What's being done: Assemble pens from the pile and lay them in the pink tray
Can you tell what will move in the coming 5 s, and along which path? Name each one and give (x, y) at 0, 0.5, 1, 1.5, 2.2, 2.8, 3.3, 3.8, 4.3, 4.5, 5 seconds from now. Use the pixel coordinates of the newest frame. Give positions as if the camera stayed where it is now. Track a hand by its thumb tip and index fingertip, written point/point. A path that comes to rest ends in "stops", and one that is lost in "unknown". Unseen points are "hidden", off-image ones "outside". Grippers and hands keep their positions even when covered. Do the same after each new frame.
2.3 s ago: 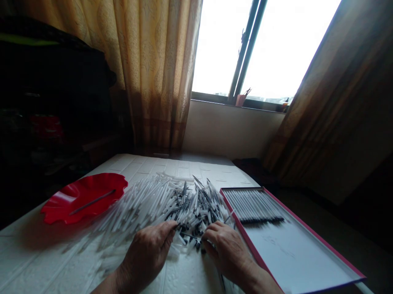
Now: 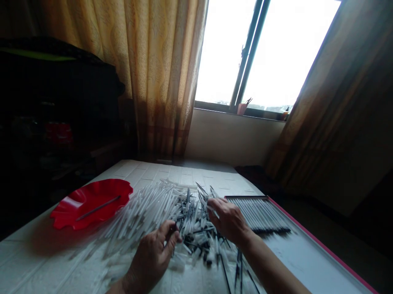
translucent pen barrel: (212, 210) (205, 236) (198, 239) (190, 237) (179, 236) (196, 244) (201, 252) (201, 256) (202, 261) (202, 263) (203, 264)
small black pen end plug: hidden hidden hidden hidden hidden hidden (216, 243) (214, 247) (213, 256) hidden hidden
left hand: (176, 232)/(179, 233) (170, 214)/(166, 218) (169, 215)/(165, 215) (178, 226)/(178, 219) (180, 230)/(183, 233) (197, 251)/(199, 256) (195, 260)/(201, 264) (196, 265)/(201, 266) (195, 268)/(201, 271) stops
right hand: (211, 210)/(207, 210) (221, 238)/(224, 242) (213, 242)/(216, 244) (206, 246)/(209, 245) (217, 243)/(212, 244) (212, 265)/(210, 266) (216, 245)/(212, 243) (214, 250)/(210, 245) (213, 260)/(207, 259) (213, 260)/(211, 267) (213, 252)/(218, 280)

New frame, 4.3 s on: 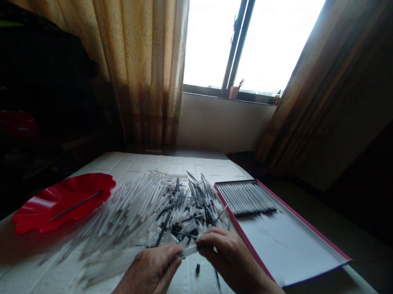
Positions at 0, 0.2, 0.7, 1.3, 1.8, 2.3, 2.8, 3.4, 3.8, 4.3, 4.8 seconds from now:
translucent pen barrel: (187, 252) (188, 253) (188, 254) (188, 253) (185, 247) (188, 255) (187, 249) (187, 253) (187, 252) (188, 237) (170, 252)
small black pen end plug: (198, 246) hidden hidden hidden (197, 241) (198, 243) (199, 244) (200, 250) (194, 259) (185, 272) (173, 288)
left hand: (181, 259)/(187, 261) (180, 261)/(187, 260) (181, 262)/(188, 261) (180, 261)/(185, 262) (178, 254)/(182, 258) (180, 263)/(186, 262) (178, 256)/(183, 259) (178, 261)/(185, 258) (177, 261)/(185, 259) (174, 243)/(174, 237) (171, 232)/(175, 242)
right hand: (199, 249)/(193, 250) (198, 249)/(197, 256) (198, 242)/(205, 267) (199, 244)/(204, 260) (201, 243)/(197, 243) (198, 243)/(208, 265) (203, 248)/(202, 252) (200, 243)/(206, 265) (199, 248)/(204, 260) (211, 236)/(212, 245) (192, 277)/(190, 288)

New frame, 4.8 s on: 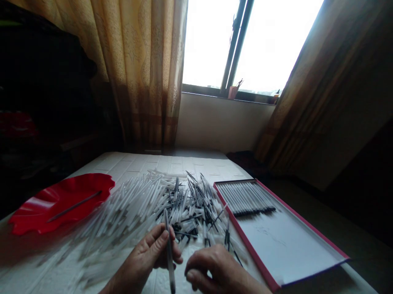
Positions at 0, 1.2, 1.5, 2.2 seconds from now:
translucent pen barrel: (170, 252) (176, 232) (178, 234) (181, 245)
left hand: (171, 232)/(175, 242) (175, 239)/(178, 246) (176, 241)/(178, 248) (179, 251)/(182, 257)
right hand: (192, 277)/(189, 288) (188, 246)/(183, 244) (195, 240)/(191, 244) (205, 237)/(203, 243)

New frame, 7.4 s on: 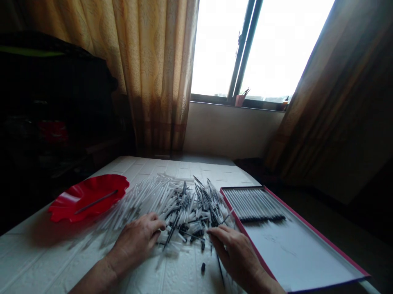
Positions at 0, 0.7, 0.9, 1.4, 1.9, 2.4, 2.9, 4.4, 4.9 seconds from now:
translucent pen barrel: hidden hidden hidden hidden (150, 215) (159, 235) (180, 242) (184, 243) (188, 253)
black ink refill: hidden hidden hidden hidden (215, 245) (202, 228) (211, 229) hidden hidden
small black pen end plug: (203, 268) (203, 268) (203, 268) (203, 268) (203, 268) (203, 268) (203, 268) (202, 258) (202, 248)
left hand: (156, 231)/(166, 234) (150, 227)/(156, 224) (150, 230)/(156, 223) (153, 230)/(154, 231) (155, 214)/(157, 215) (170, 215)/(166, 218) (186, 245)/(189, 238) (191, 250)/(192, 245) (191, 260)/(195, 263)
right hand: (211, 234)/(205, 239) (211, 237)/(206, 244) (211, 237)/(206, 243) (214, 235)/(209, 242) (214, 246)/(210, 249) (220, 229)/(219, 232) (236, 215)/(232, 216) (206, 263)/(202, 267) (200, 247)/(198, 246)

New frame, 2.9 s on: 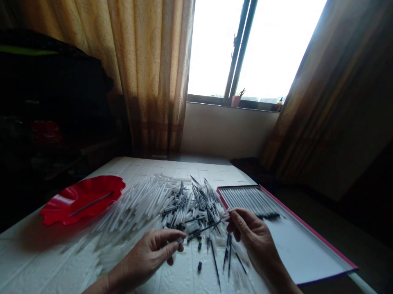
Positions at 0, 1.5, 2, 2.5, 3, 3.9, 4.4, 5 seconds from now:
translucent pen barrel: (176, 242) (180, 242) (184, 252) (185, 254) (185, 255) (187, 256) stops
small black pen end plug: (200, 266) (199, 257) (198, 247) (193, 252) (191, 252) hidden hidden hidden
left hand: (182, 245)/(186, 238) (187, 249)/(189, 244) (188, 259)/(191, 262) (188, 260)/(191, 262) (187, 261)/(191, 260) (187, 263)/(191, 264) (188, 263)/(192, 265) (189, 265)/(192, 267)
right hand: (231, 214)/(228, 214) (203, 262)/(198, 266) (197, 246)/(194, 245) (191, 252)/(188, 252) (192, 254)/(187, 253) (193, 251)/(192, 261) (193, 251)/(193, 271) (192, 252)/(197, 269)

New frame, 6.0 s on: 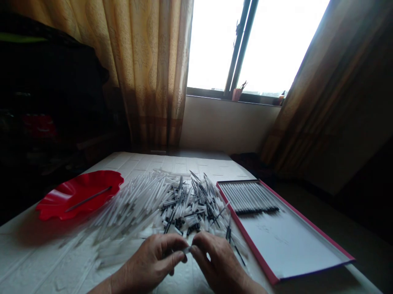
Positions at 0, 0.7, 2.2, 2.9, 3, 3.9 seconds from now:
translucent pen barrel: (186, 250) (184, 245) (188, 246) (179, 230) (179, 228) (163, 238)
left hand: (186, 257)/(191, 259) (186, 253)/(190, 254) (186, 250)/(185, 266) (178, 235)/(180, 242) (177, 232)/(178, 240) (170, 213)/(170, 219)
right hand: (192, 247)/(194, 256) (196, 248)/(192, 251) (194, 243)/(199, 263) (198, 234)/(189, 217) (198, 235)/(188, 219) (204, 229)/(195, 215)

